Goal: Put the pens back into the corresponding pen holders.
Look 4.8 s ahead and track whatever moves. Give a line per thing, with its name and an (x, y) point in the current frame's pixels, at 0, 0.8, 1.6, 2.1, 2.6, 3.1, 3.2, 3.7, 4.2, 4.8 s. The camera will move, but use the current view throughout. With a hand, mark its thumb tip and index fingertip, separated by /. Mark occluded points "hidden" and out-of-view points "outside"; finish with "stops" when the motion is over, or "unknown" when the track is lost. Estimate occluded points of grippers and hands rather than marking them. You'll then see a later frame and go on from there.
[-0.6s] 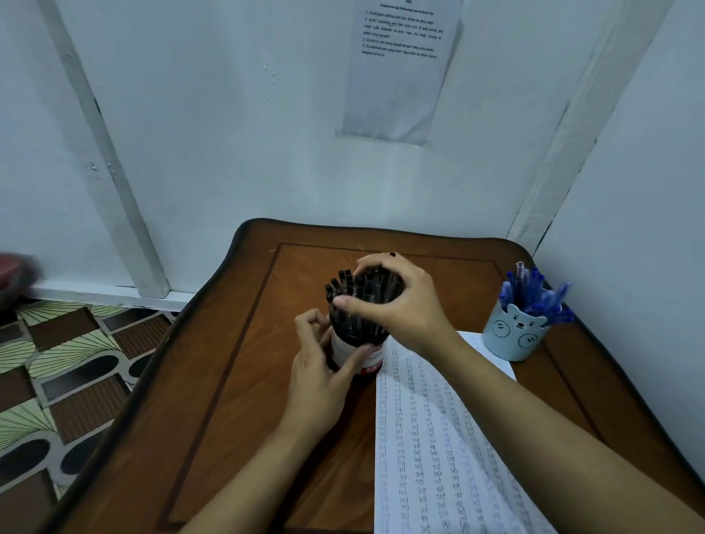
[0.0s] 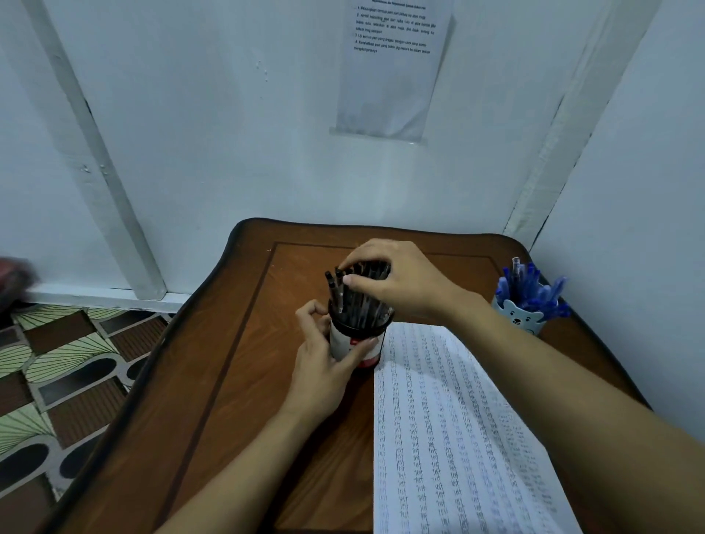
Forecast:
left hand: (374, 339)/(331, 310) (367, 340)/(339, 306) (371, 343)/(350, 312) (373, 343)/(348, 309) (370, 340)/(347, 307) (369, 341)/(340, 308) (368, 339)/(338, 305) (367, 344)/(337, 311) (364, 339)/(338, 315) (364, 340)/(336, 301)
right hand: (343, 276)/(336, 266) (333, 288)/(325, 260) (342, 281)/(333, 274) (359, 272)/(340, 268) (330, 290)/(319, 265) (342, 295)/(320, 274) (333, 290)/(315, 265) (430, 293)/(419, 285) (382, 288)/(381, 264) (385, 348)/(394, 299)

